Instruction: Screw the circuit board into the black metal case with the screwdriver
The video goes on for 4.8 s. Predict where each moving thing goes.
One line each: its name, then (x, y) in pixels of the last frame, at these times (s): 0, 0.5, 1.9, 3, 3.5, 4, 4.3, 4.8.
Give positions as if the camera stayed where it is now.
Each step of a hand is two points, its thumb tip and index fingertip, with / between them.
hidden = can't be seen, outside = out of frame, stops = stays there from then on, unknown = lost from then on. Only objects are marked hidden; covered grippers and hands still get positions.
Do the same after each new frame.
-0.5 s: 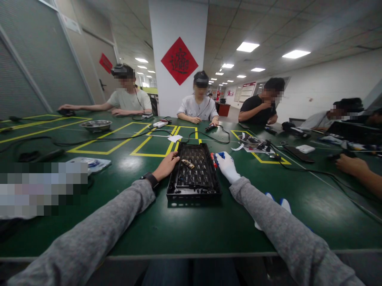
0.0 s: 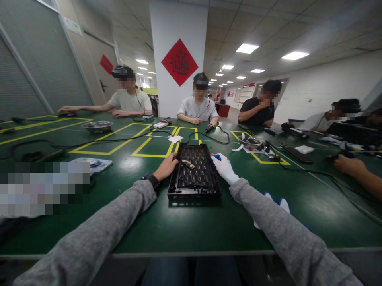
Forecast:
small circuit board: (189, 164) (189, 164) (190, 162) (191, 171) (192, 173) (191, 178) (189, 188) (189, 190)
left hand: (177, 160)/(180, 153) (173, 153)/(176, 150) (177, 165)/(183, 153) (193, 178)/(194, 172) (194, 178)/(195, 172) (184, 157)/(188, 154) (184, 163)/(185, 153) (185, 162)/(185, 152)
right hand: (212, 157)/(213, 161) (214, 156)/(214, 160) (192, 160)/(195, 156) (198, 168)/(196, 168) (198, 174)/(196, 171) (196, 179)/(194, 176) (196, 189)/(193, 186) (195, 192)/(193, 187)

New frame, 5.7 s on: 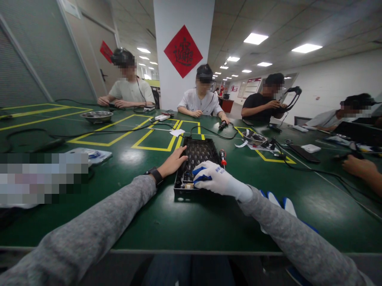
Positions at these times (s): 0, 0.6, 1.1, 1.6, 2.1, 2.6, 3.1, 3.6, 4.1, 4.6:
right hand: (197, 187)/(194, 183) (197, 187)/(194, 183) (197, 187)/(194, 183) (197, 187)/(194, 184) (197, 188)/(195, 185) (197, 187)/(194, 184) (197, 188)/(194, 184) (206, 154)/(197, 160) (212, 132)/(207, 132) (210, 146)/(206, 145)

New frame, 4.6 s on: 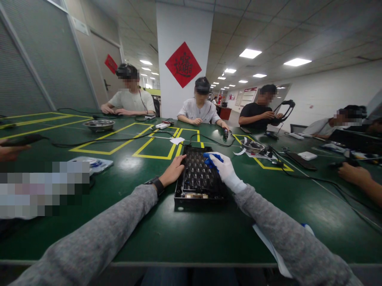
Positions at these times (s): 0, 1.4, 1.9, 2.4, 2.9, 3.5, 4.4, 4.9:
right hand: (210, 156)/(206, 155) (204, 161)/(199, 155) (200, 197)/(195, 186) (200, 196)/(196, 189) stops

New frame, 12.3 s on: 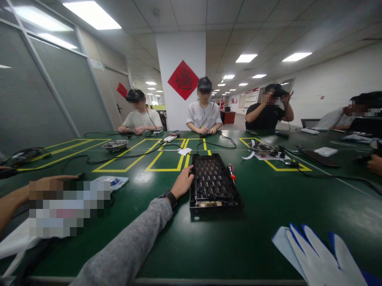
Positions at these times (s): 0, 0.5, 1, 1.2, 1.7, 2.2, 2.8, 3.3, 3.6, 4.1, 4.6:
left hand: (192, 175)/(194, 166) (192, 174)/(194, 166) (193, 175)/(193, 167) (193, 176)/(193, 168) (197, 184)/(197, 174) (193, 163)/(191, 161) (195, 171)/(195, 164) stops

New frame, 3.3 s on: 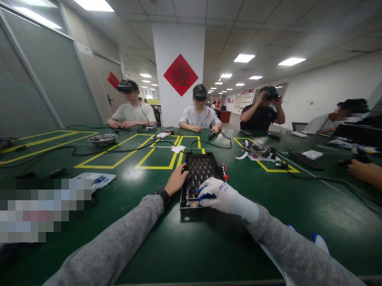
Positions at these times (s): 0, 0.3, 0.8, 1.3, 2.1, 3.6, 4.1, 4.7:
left hand: (188, 170)/(187, 163) (187, 170)/(187, 163) (187, 170)/(187, 163) (187, 170)/(187, 163) (187, 170)/(187, 163) (187, 171)/(187, 163) (185, 173)/(187, 165) (191, 174)/(193, 174)
right hand: (202, 203)/(199, 200) (200, 203)/(199, 200) (200, 201)/(199, 200) (200, 202)/(198, 201) (200, 202)/(198, 200) (210, 179)/(203, 165) (206, 177)/(207, 174) (199, 175)/(201, 174)

